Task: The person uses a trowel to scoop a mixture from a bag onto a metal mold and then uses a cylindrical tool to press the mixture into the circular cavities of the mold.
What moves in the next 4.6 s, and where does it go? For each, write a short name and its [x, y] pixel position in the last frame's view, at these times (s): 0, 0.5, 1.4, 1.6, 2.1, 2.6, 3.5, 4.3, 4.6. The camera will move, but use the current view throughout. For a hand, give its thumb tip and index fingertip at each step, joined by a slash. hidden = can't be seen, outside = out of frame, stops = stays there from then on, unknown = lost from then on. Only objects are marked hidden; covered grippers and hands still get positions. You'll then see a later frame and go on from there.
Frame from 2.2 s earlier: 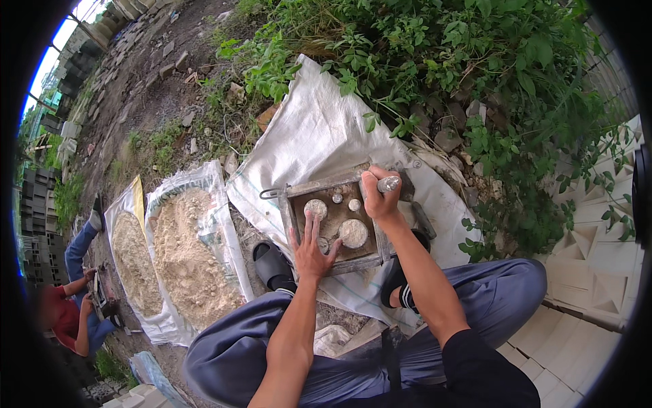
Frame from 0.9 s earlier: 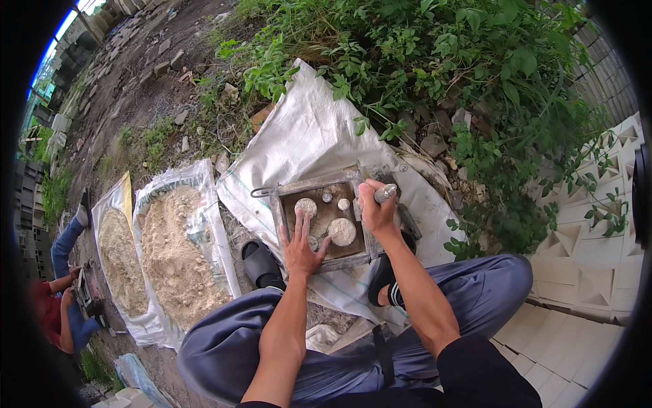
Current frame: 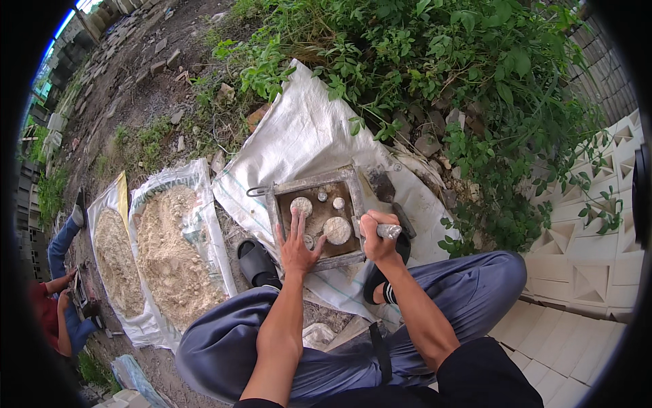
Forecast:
cylindrical metal tamping tool: [383, 231] [387, 233] [380, 192] [387, 192] [386, 170] [363, 167] [349, 172] [321, 172] [304, 171]
right hand: [364, 213]/[369, 227] [370, 222]/[376, 236] [365, 181]/[364, 195] [369, 180]/[369, 192] [363, 161]/[366, 174] [338, 161]/[347, 176] [330, 160]/[338, 176] [300, 167]/[311, 177] [287, 171]/[299, 177]

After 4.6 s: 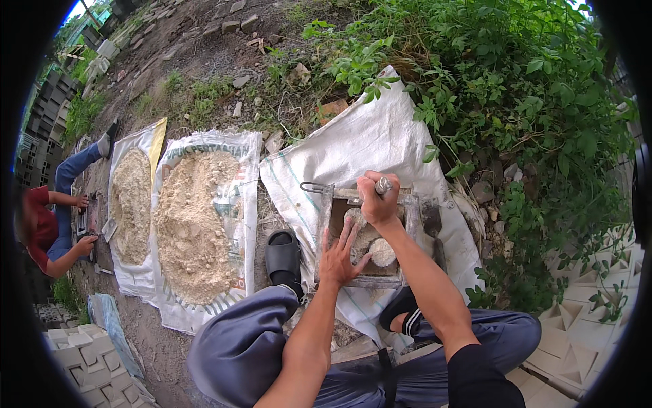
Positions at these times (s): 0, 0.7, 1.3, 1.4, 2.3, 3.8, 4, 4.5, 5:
cylindrical metal tamping tool: [380, 188] [378, 190] [365, 170] [377, 183] [425, 193] [405, 205] [395, 210] [377, 210] [374, 203]
right hand: [363, 182]/[373, 192] [353, 174]/[359, 191] [346, 163]/[352, 179] [360, 172]/[365, 188] [409, 181]/[413, 195] [389, 195]/[393, 205] [386, 197]/[390, 207] [356, 194]/[361, 202] [356, 192]/[362, 200]

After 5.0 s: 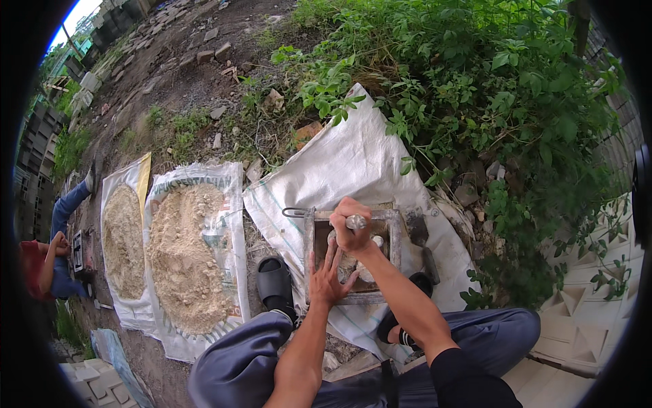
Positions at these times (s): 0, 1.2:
cylindrical metal tamping tool: [354, 223] [388, 206]
right hand: [334, 215]/[341, 222] [378, 207]/[386, 211]

